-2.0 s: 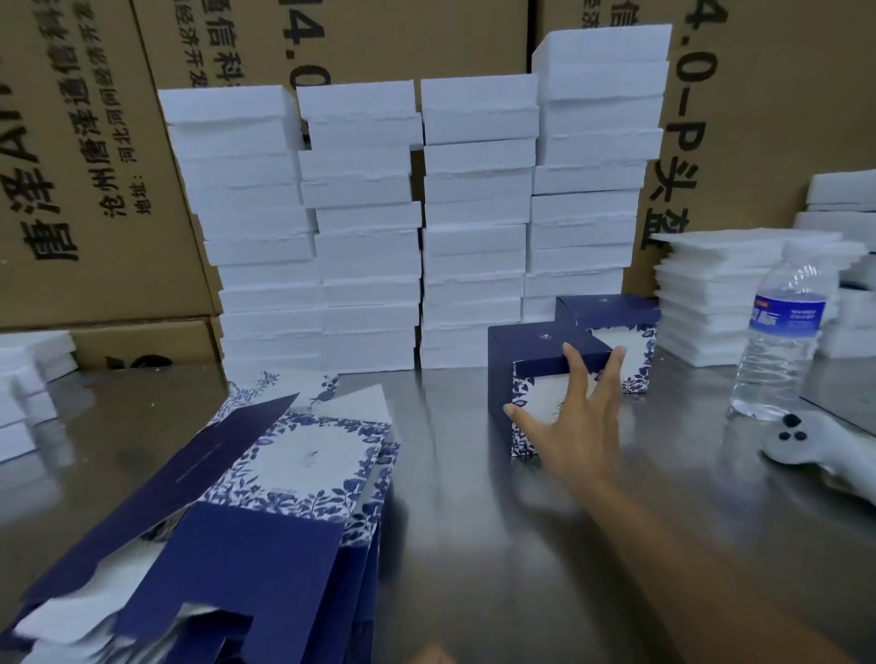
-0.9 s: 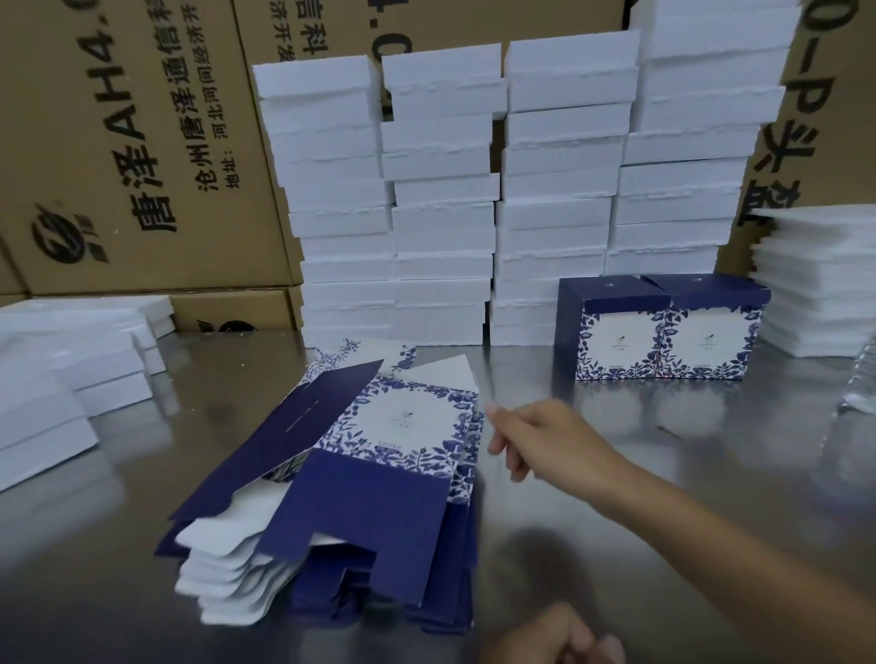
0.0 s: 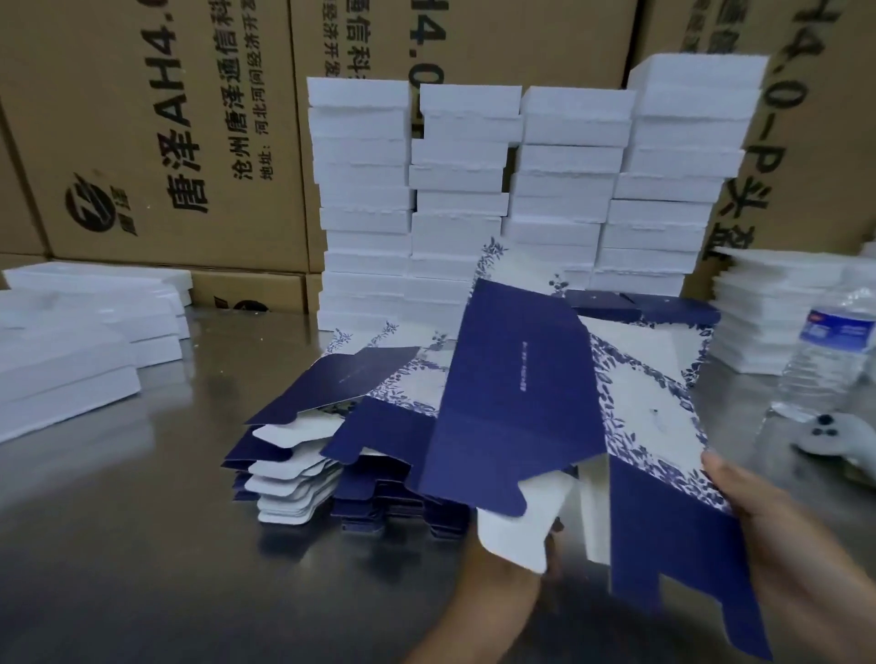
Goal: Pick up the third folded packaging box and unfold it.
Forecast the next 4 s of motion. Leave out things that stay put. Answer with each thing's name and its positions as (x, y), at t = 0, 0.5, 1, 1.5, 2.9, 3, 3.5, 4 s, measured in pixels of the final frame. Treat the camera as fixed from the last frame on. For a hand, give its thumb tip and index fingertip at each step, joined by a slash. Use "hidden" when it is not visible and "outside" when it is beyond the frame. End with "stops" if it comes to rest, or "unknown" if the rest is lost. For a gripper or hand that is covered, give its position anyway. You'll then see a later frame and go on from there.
navy floral folding carton: (582, 418) (655, 500) (645, 516) (645, 521) (637, 590) (644, 606) (647, 608) (634, 567)
left hand: (526, 512)/(551, 522) (537, 493)/(565, 538) (515, 486)/(564, 531) (503, 487)/(534, 535) (487, 481)/(495, 528) (493, 482)/(497, 530) (494, 470)/(531, 523) (466, 458)/(500, 508)
right hand: (686, 454)/(646, 455) (784, 518)/(741, 516) (787, 525)/(757, 558) (789, 514)/(758, 541) (777, 515)/(769, 552) (782, 512)/(774, 549) (778, 515)/(752, 545) (784, 506)/(754, 538)

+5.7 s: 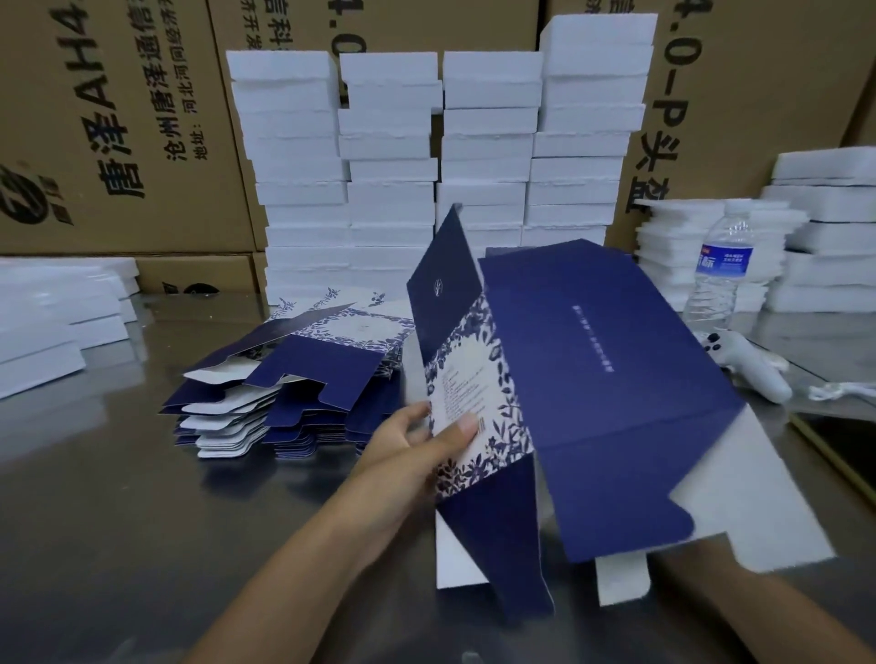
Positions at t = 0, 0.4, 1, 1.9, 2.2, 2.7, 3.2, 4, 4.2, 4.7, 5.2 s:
navy floral folding carton: (554, 390) (525, 422) (544, 476) (536, 446) (520, 441) (513, 428) (506, 416) (508, 389) (496, 388) (518, 369) (506, 397)
left hand: (482, 430)/(456, 400) (451, 430)/(439, 390) (421, 389)/(452, 424) (396, 376)/(442, 414) (387, 379)/(410, 414) (376, 374)/(412, 400) (377, 380)/(404, 420) (384, 387)/(420, 405) (379, 386)/(412, 405) (398, 389)/(417, 428) (409, 385)/(446, 390)

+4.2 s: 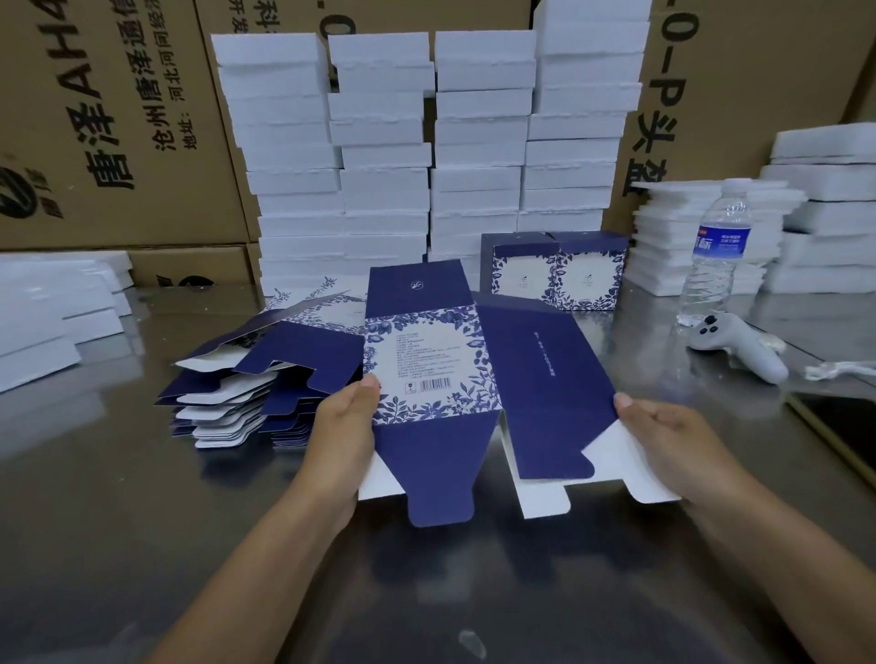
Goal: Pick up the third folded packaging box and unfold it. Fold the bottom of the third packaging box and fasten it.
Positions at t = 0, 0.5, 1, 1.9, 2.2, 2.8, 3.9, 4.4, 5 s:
navy floral folding carton: (491, 372) (513, 353) (501, 381) (501, 374) (507, 378) (478, 374) (512, 371) (513, 373) (531, 344)
left hand: (373, 373)/(407, 391) (392, 376)/(412, 414) (403, 371)/(441, 376) (470, 427)/(411, 325) (481, 442)/(459, 336) (449, 409)/(391, 353) (459, 396)/(473, 417) (463, 414)/(456, 404) (485, 410)/(465, 388)
right hand: (613, 391)/(604, 434) (628, 391)/(617, 420) (538, 477)/(544, 391) (575, 410)/(550, 448) (584, 401)/(550, 450) (580, 397)/(544, 391) (551, 403)/(563, 379) (550, 396)/(557, 432) (559, 396)/(576, 446)

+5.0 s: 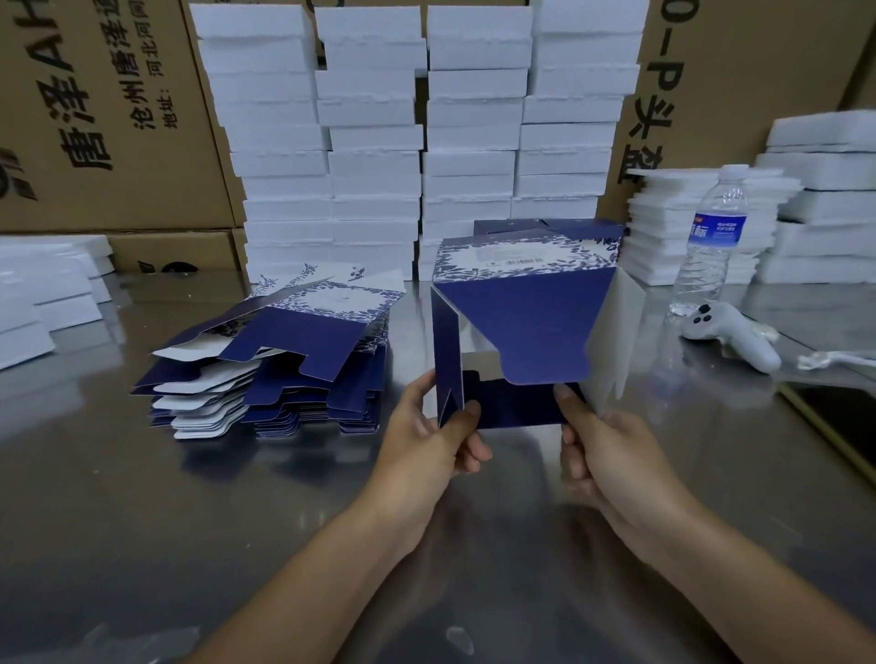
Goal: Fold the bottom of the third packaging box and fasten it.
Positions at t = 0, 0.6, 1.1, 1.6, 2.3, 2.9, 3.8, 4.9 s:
navy floral folding carton: (524, 331) (507, 337) (524, 345) (509, 352) (510, 355) (510, 366) (486, 382) (491, 378)
left hand: (476, 400)/(456, 377) (490, 414)/(478, 398) (513, 433)/(488, 389) (488, 425)/(481, 398) (455, 417)/(469, 408) (447, 399)/(442, 392) (471, 385)/(438, 328) (470, 382)/(447, 338)
right hand: (552, 385)/(570, 436) (520, 406)/(537, 455) (516, 418)/(535, 462) (522, 418)/(552, 454) (532, 416)/(562, 446) (549, 413)/(578, 436) (537, 409)/(566, 376) (533, 407)/(584, 453)

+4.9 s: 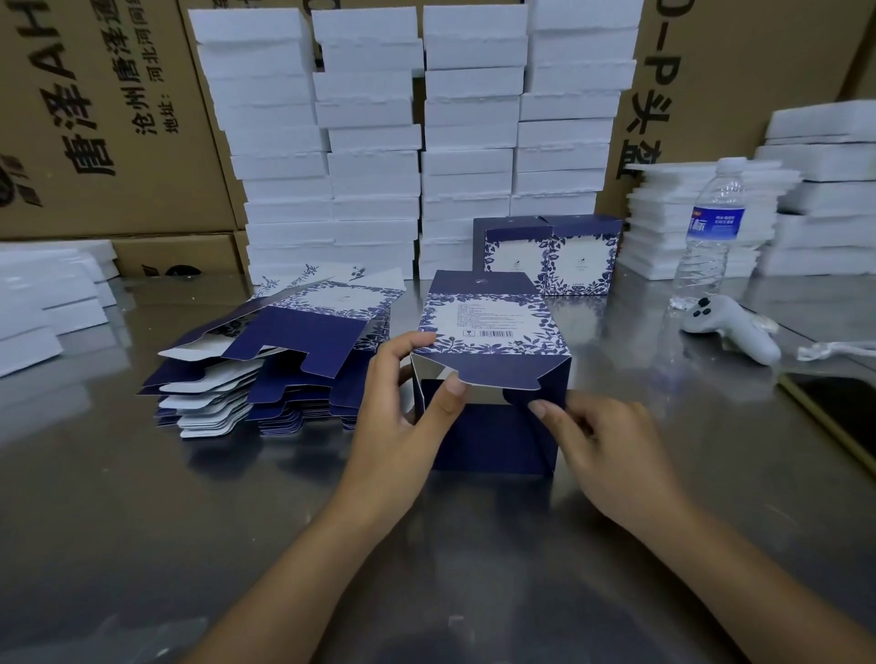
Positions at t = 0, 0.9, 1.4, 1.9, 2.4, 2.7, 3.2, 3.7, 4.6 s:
navy floral folding carton: (489, 372) (486, 370) (481, 365) (475, 364) (516, 376) (533, 390) (520, 388) stops
left hand: (467, 375)/(445, 334) (460, 370)/(443, 332) (450, 360)/(433, 325) (398, 343)/(410, 316) (452, 383)/(457, 327) (477, 406)/(468, 367) (465, 387)/(418, 425) (442, 377)/(407, 417) (471, 401)/(413, 442)
right hand: (531, 400)/(582, 444) (527, 428)/(571, 462) (526, 441)/(560, 466) (524, 444)/(549, 462) (560, 383)/(562, 345) (601, 347)/(588, 359) (592, 356)/(579, 355) (600, 356)/(580, 360) (604, 354)/(568, 354)

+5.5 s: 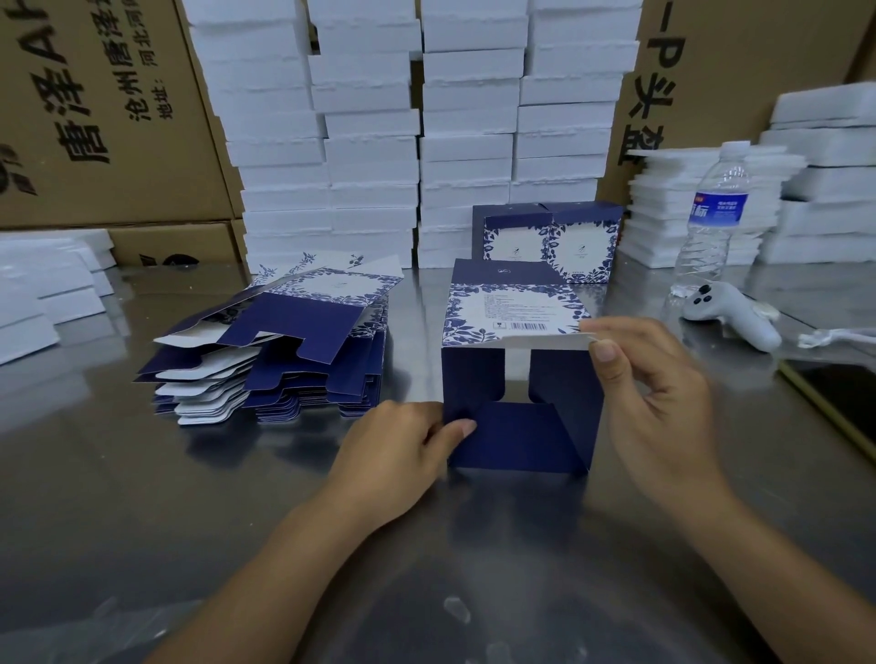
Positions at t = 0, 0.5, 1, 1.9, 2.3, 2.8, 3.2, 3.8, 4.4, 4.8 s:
navy floral folding carton: (520, 361) (521, 361) (522, 361) (509, 381) (514, 389) (515, 386) (512, 384) (515, 380) (511, 375) (508, 374)
left hand: (472, 417)/(428, 452) (473, 434)/(429, 461) (473, 454)/(433, 469) (474, 365)/(471, 349) (505, 373)/(501, 371) (501, 364)/(492, 373) (492, 366)/(484, 366) (478, 359)/(480, 360) (486, 365)/(468, 362) (460, 362)/(463, 362)
right hand: (612, 334)/(577, 329) (612, 334)/(577, 328) (617, 332)/(582, 328) (530, 376)/(537, 344) (520, 378)/(527, 358) (526, 372)/(527, 358) (533, 362)/(540, 361) (552, 362)/(548, 351) (563, 359)/(548, 341) (562, 358)/(547, 347)

